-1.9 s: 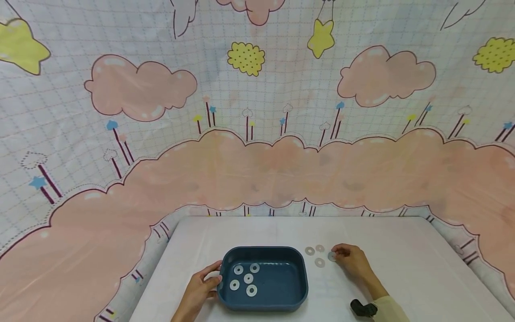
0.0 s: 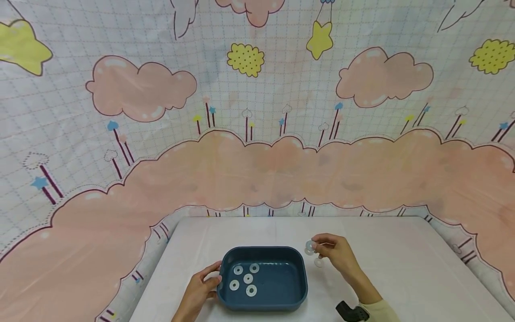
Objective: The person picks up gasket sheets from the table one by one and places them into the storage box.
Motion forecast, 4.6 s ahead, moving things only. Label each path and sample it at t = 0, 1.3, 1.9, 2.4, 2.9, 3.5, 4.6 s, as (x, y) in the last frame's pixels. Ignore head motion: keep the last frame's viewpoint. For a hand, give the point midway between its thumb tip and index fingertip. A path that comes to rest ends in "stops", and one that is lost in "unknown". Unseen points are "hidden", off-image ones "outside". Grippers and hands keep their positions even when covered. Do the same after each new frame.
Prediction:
silver metal washer: (311, 245) (284, 253) (270, 259) (264, 268) (265, 275) (269, 279) (269, 279)
right hand: (307, 243) (280, 251) (267, 257) (260, 265) (261, 271) (266, 265) (296, 246)

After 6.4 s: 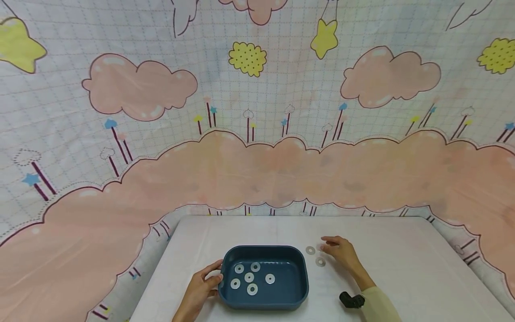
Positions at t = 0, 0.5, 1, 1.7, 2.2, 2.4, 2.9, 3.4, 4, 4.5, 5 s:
silver metal washer: (320, 248) (321, 249) (322, 249) (324, 249) (321, 249) (319, 248) (314, 250) (304, 255) (290, 263) (279, 269) (272, 274)
right hand: (317, 243) (316, 247) (317, 249) (321, 247) (317, 246) (315, 245) (308, 247) (299, 251) (284, 259) (274, 265) (266, 271)

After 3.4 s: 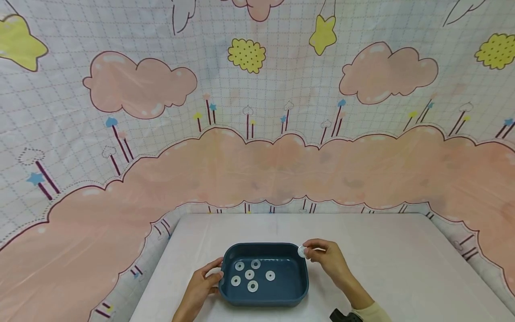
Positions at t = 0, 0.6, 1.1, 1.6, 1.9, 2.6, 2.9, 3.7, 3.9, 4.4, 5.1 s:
silver metal washer: (303, 251) (288, 259) (278, 265) (270, 270) (268, 276) (268, 285) stops
right hand: (298, 247) (283, 255) (273, 261) (265, 267) (263, 272) (263, 282) (265, 278) (278, 260) (287, 255) (304, 248) (312, 243)

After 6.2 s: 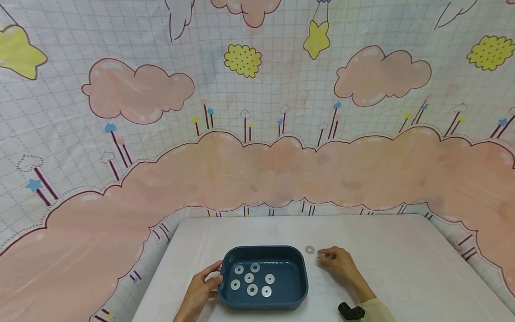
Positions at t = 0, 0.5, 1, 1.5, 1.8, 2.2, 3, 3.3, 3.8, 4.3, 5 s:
silver metal washer: (320, 261) (320, 260) (320, 260) (322, 259) (320, 257) (316, 248) (305, 246) (296, 248) (282, 252) (270, 259) (261, 263)
right hand: (313, 257) (315, 260) (317, 258) (318, 255) (317, 253) (314, 246) (301, 244) (292, 244) (279, 248) (266, 255) (257, 260)

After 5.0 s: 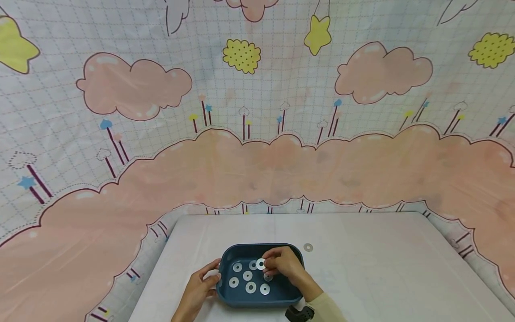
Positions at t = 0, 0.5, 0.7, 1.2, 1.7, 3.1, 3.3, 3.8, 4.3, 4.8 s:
silver metal washer: (262, 264) (261, 268) (260, 271) (258, 279) stops
right hand: (258, 260) (258, 265) (257, 268) (256, 272) (261, 259) (305, 245) (307, 245) (307, 244) (304, 246) (305, 248)

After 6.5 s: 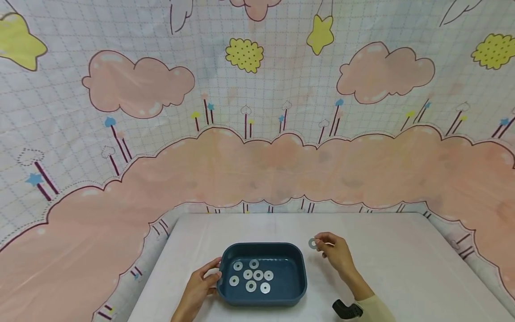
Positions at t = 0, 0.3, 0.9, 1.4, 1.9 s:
silver metal washer: (313, 243) (310, 244) (298, 250) (286, 247) (278, 252)
right hand: (310, 239) (307, 240) (295, 246) (284, 244) (276, 248)

